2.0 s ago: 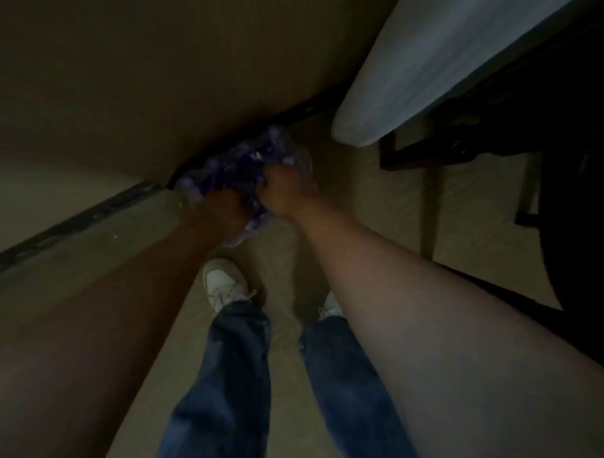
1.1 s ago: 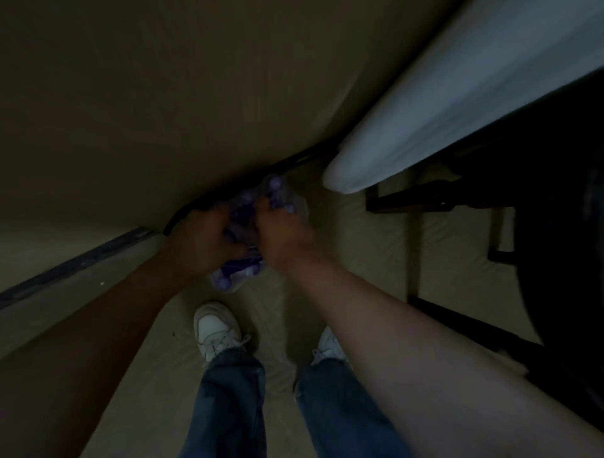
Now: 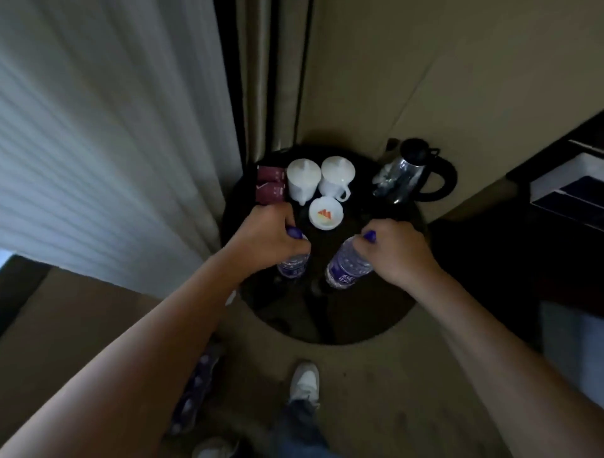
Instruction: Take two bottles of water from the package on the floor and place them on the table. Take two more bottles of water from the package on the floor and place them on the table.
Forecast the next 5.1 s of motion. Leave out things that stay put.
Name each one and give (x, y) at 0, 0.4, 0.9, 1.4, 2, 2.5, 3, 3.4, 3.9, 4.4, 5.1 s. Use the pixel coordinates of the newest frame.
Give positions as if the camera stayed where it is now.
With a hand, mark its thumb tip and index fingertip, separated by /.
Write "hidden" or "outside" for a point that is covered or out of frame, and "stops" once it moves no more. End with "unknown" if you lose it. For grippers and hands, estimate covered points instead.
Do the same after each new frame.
water bottle with purple cap and label: (293, 257) (309, 253) (305, 266) (325, 192) (367, 60) (348, 114) (350, 121) (350, 125) (343, 128) (343, 128) hidden
water bottle with purple cap and label: (349, 262) (367, 265) (361, 282) (387, 206) (409, 65) (373, 124) (375, 127) (375, 129) (369, 137) (369, 137) hidden
left hand: (306, 246)/(290, 235) (327, 238)/(318, 226) (328, 248)/(323, 233) (348, 151)/(345, 156) (378, 33)/(379, 25) (359, 102)/(362, 91) (364, 111)/(365, 104) (364, 117)/(362, 102) (321, 112)/(306, 88) (107, 276)/(92, 257) (151, 449)/(142, 435)
right hand: (354, 235)/(362, 243) (370, 237)/(376, 245) (351, 260)/(364, 261) (387, 179)/(392, 176) (393, 28)/(408, 48) (363, 108)/(372, 114) (366, 119)/(376, 116) (368, 122)/(375, 108) (354, 48)/(370, 51) (93, 216)/(126, 214) (163, 398)/(170, 399)

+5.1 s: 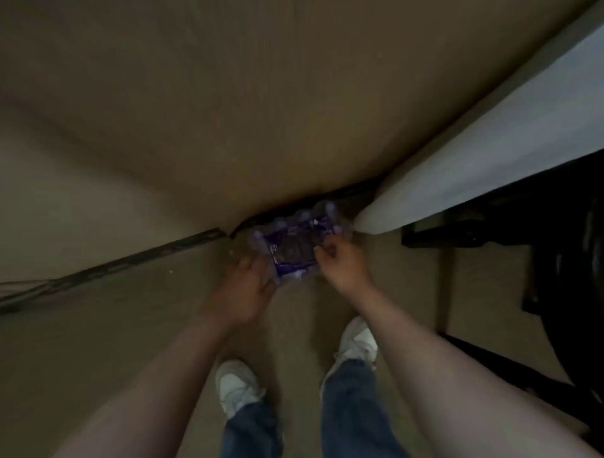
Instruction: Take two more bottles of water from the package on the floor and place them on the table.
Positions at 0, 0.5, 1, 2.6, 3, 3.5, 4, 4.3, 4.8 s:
water bottle with purple cap and label: hidden hidden hidden hidden (297, 238) outside hidden hidden outside
water bottle with purple cap and label: hidden hidden hidden hidden (326, 236) outside hidden hidden outside
left hand: (273, 282)/(269, 258) (266, 289)/(279, 258) (266, 293)/(278, 262) (294, 250)/(285, 235) (306, 241)/(297, 231) outside unknown
right hand: (317, 248)/(320, 256) (290, 242)/(289, 237) (288, 238)/(281, 233) unknown

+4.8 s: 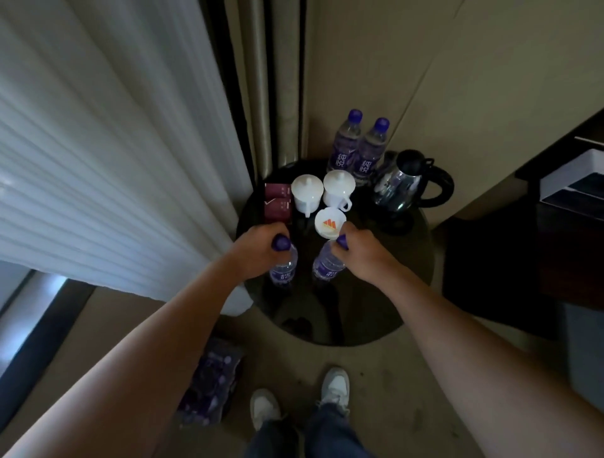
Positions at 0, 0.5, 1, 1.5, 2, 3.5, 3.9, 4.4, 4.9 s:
water bottle with purple cap and label: (282, 263) (274, 260) (284, 202) (287, 78) (296, 124) (296, 138) (297, 141) (297, 133) (295, 135)
water bottle with purple cap and label: (329, 260) (328, 261) (326, 183) (325, 73) (319, 132) (317, 137) stops
left hand: (287, 258)/(289, 244) (293, 255)/(291, 241) (302, 169)/(304, 162) (302, 60)/(306, 50) (306, 117)/(309, 107) (327, 126)/(325, 115) (328, 130)/(317, 124) (299, 126)/(306, 118) (296, 126)/(304, 120)
right hand: (330, 242)/(340, 237) (315, 252)/(334, 241) (317, 141)/(331, 151) (317, 42)/(342, 48) (313, 112)/(332, 111) (351, 127)/(348, 118) (373, 138)/(372, 128) (370, 142)/(376, 119) (370, 134)/(386, 122)

